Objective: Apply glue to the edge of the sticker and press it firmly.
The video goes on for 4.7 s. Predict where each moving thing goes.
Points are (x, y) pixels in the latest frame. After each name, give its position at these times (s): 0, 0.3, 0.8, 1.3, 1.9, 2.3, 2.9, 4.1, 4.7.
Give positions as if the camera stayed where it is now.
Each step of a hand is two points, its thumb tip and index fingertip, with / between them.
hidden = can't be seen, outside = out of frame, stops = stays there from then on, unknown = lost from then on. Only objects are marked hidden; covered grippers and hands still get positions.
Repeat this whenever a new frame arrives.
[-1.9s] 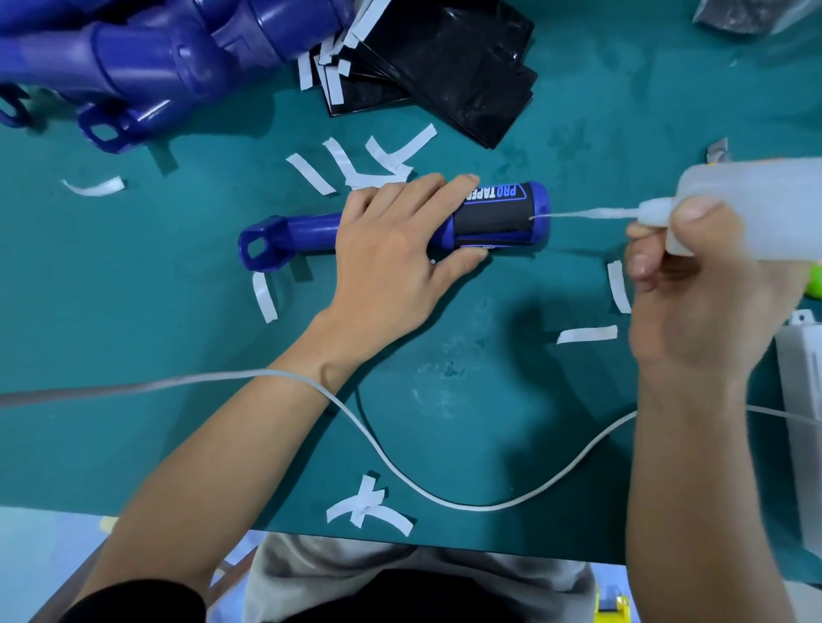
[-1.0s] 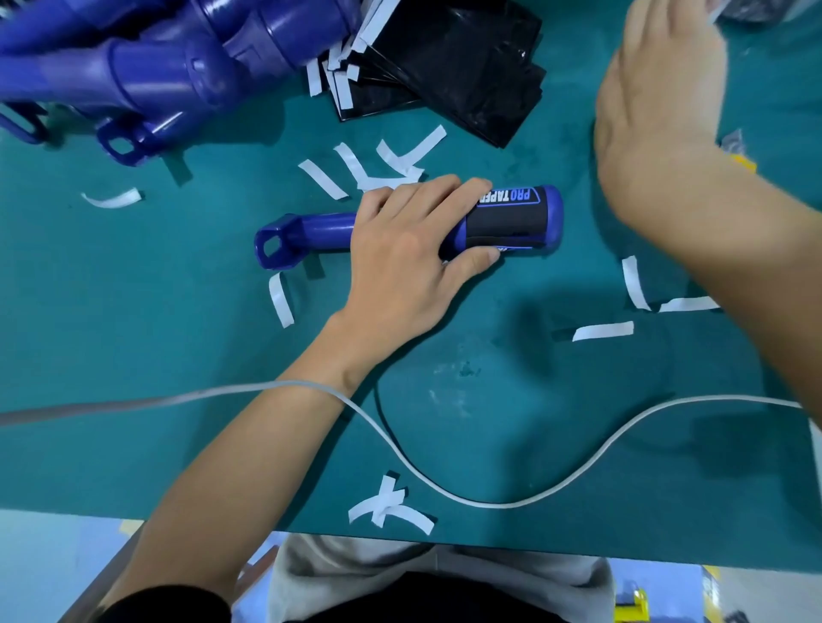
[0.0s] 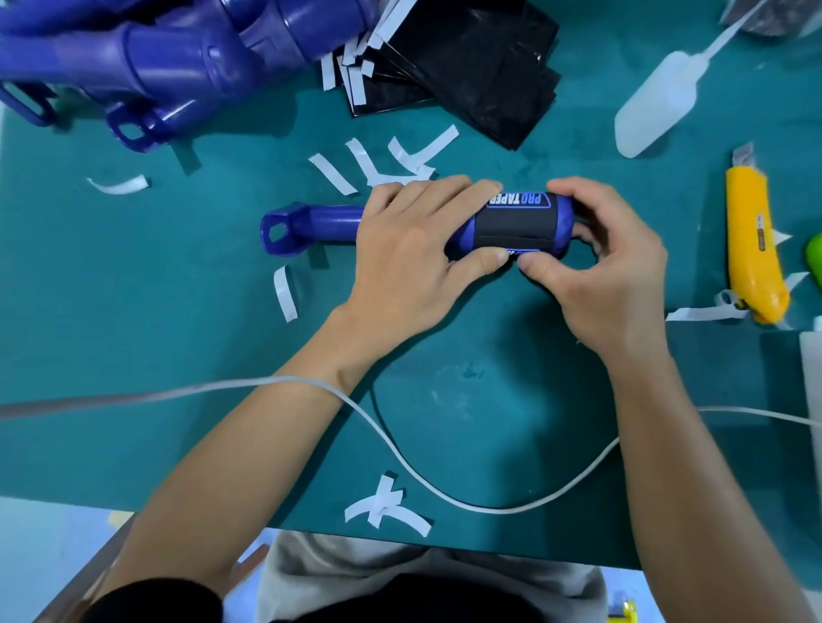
left hand: (506, 240)/(486, 190) (507, 237)/(483, 187) (507, 242)/(487, 191) (507, 242)/(491, 190) (506, 238)/(493, 193) (502, 237)/(494, 192) (503, 237)/(494, 189) (493, 241)/(488, 188) (484, 233)/(489, 187)
right hand: (523, 259)/(548, 191) (524, 252)/(552, 183) (521, 256)/(552, 186) (530, 246)/(559, 183) (537, 244)/(557, 186) (545, 245)/(556, 187) (534, 238)/(552, 190) stops

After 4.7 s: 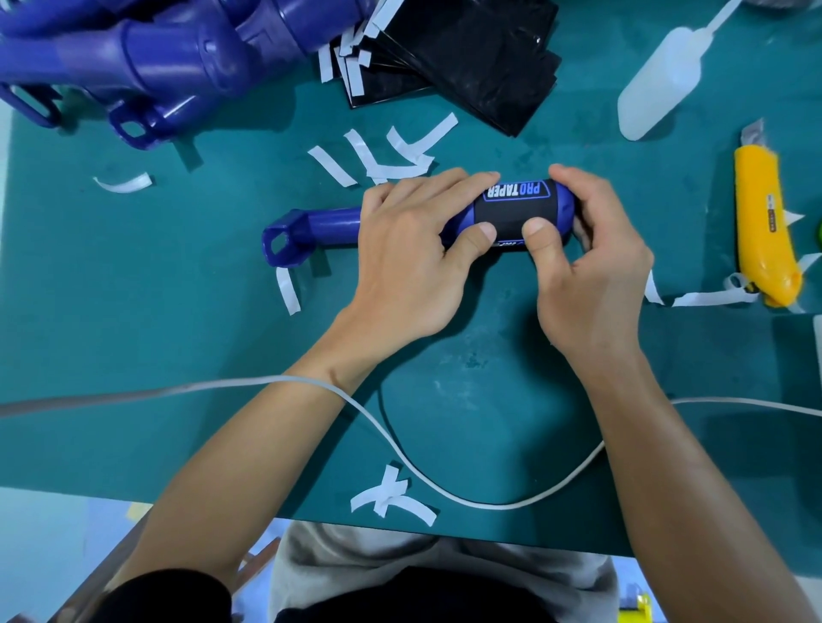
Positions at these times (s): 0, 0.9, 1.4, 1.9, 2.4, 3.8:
blue air pump with ProTaper label: (432, 221) (433, 223) (432, 224) (437, 222) (476, 239) (534, 333)
left hand: (485, 222)/(489, 175) (481, 204)/(474, 176) (465, 247)/(462, 171) (476, 244)/(462, 178) (420, 265)/(441, 219) (503, 238)/(502, 187)
right hand: (536, 226)/(552, 177) (519, 215)/(539, 174) (489, 225)/(536, 182) (559, 216)/(544, 170) (581, 228)/(632, 134) (516, 227)/(474, 227)

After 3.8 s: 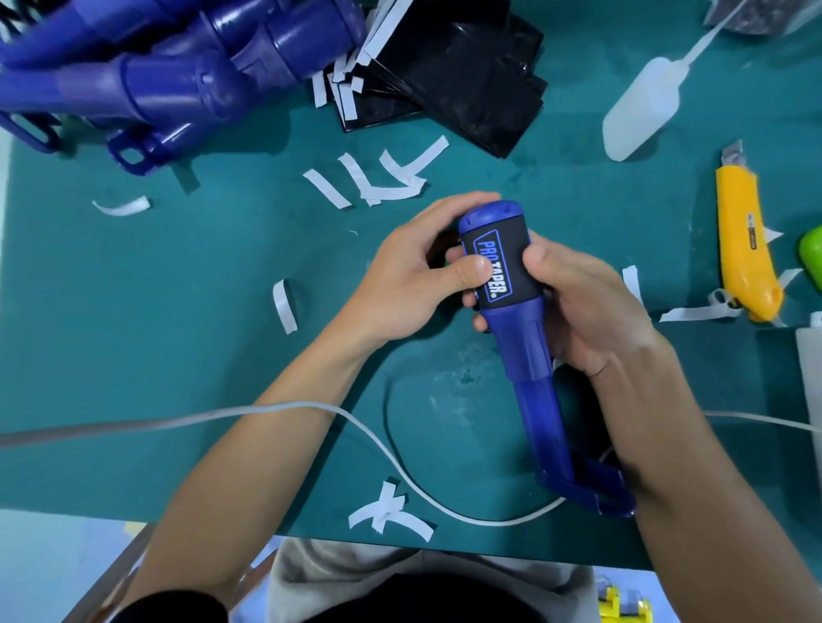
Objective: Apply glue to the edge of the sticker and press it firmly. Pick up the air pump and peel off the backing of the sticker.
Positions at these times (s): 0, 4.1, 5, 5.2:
plain blue air pump: (118, 87) hidden (399, 198) (554, 173)
left hand: (492, 258)/(491, 207) (252, 66)/(230, 43) (406, 194)/(429, 140) (511, 210)/(520, 112)
right hand: (505, 248)/(464, 245) (478, 124)/(445, 120) (500, 237)/(511, 140) (484, 268)/(509, 179)

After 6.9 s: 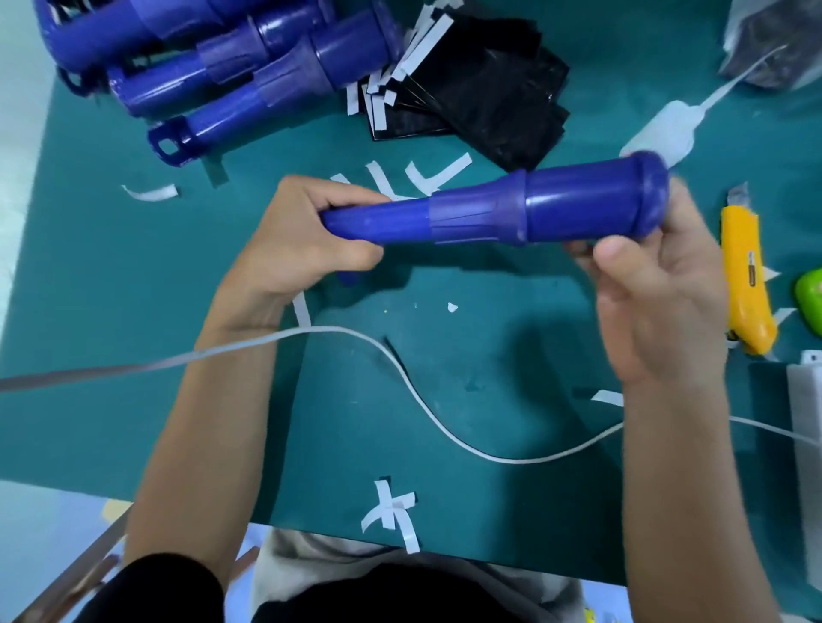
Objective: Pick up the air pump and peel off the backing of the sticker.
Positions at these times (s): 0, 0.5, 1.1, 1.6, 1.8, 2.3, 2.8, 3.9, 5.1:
plain blue air pump: (488, 212) (440, 237) (416, 240) (416, 227) (419, 220) (420, 207) (422, 200) stops
black ProTaper sticker: hidden hidden (482, 87) (482, 87) (475, 78) (566, 75) (520, 339) (505, 303) (493, 356)
white sticker backing strip: hidden hidden (426, 46) (426, 46) (428, 47) hidden hidden (464, 276) (486, 272)
left hand: (372, 259)/(400, 218) (364, 235)/(374, 195) (474, 258)/(453, 215) (446, 255)/(465, 193) (456, 249)/(466, 188) (452, 239)/(447, 169) (472, 304)/(519, 238) (478, 297)/(444, 313) (489, 278)/(485, 285)
right hand: (587, 255)/(598, 189) (527, 261)/(557, 297) (586, 222)/(573, 278) (477, 139)/(496, 104) (507, 126)/(504, 102) (617, 89)/(594, 81) (546, 305)/(535, 296) (498, 295)/(486, 284) (494, 289)/(479, 294)

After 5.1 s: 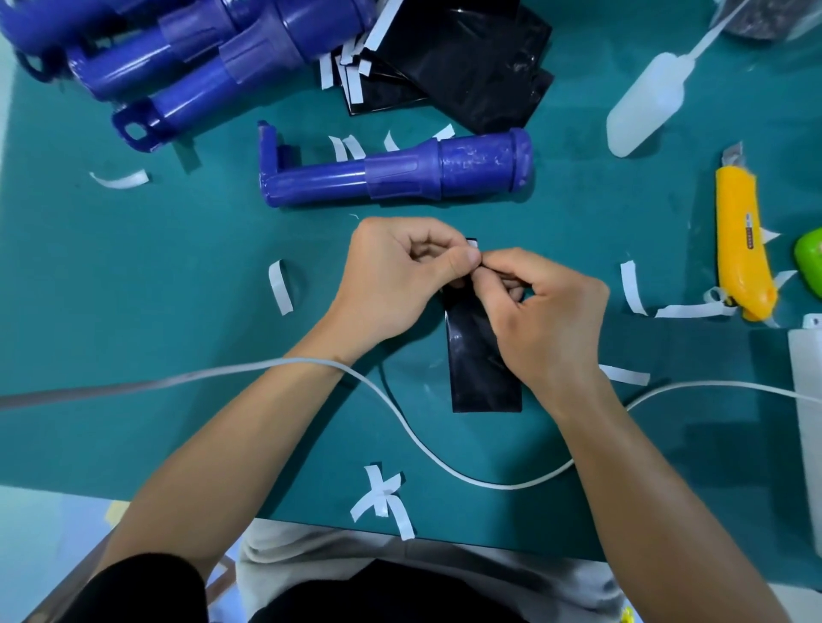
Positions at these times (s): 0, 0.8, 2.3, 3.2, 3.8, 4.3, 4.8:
black ProTaper sticker: (480, 331) (482, 339) (484, 323) (487, 330) (497, 334) stops
white sticker backing strip: (470, 244) (464, 252) (500, 235) (496, 243) (486, 257) stops
left hand: (475, 253)/(470, 259) (454, 261)/(457, 270) (470, 274)/(479, 258) (465, 278)/(473, 268) stops
right hand: (480, 264)/(465, 269) (475, 270)/(466, 276) (486, 259)/(481, 256) (492, 265)/(485, 279) (496, 262)/(486, 264) stops

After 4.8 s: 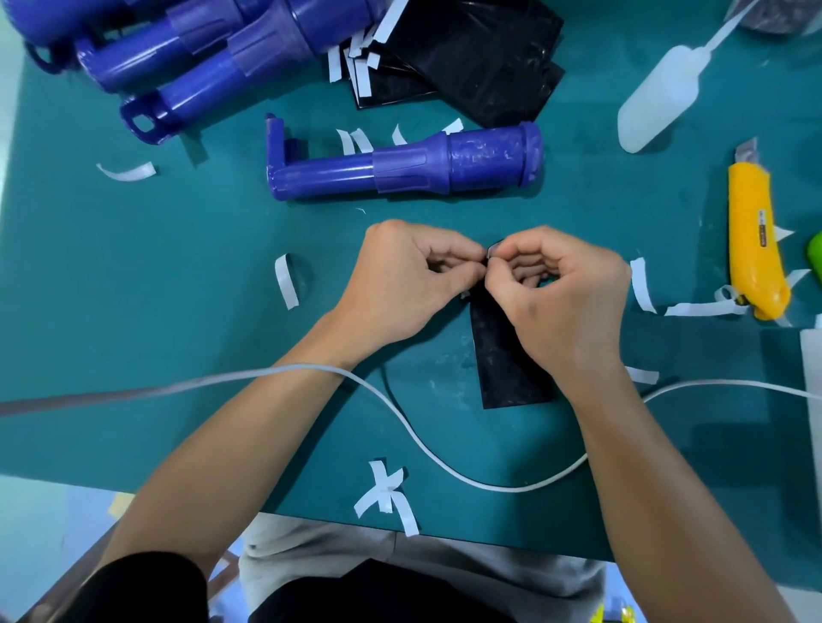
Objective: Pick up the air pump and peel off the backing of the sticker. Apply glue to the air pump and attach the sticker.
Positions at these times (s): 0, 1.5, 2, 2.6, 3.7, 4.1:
translucent white glue bottle: (660, 98) (660, 98) (660, 98) (615, 174) (743, 93) (667, 34)
plain blue air pump: (408, 167) (408, 167) (408, 167) (405, 184) (410, 183) (411, 183)
black ProTaper sticker: (503, 331) (491, 319) stops
white sticker backing strip: (492, 251) (693, 200) (633, 208) hidden hidden hidden
left hand: (471, 271)/(487, 264) (460, 258)/(473, 254) (426, 183)/(397, 109) (428, 208)/(408, 160) (451, 202)/(427, 151) (451, 202)/(429, 151)
right hand: (498, 257)/(491, 256) (688, 220)/(690, 221) (692, 148)/(761, 79) (592, 177)/(626, 147) (714, 115)/(697, 123) (598, 50)/(621, 39)

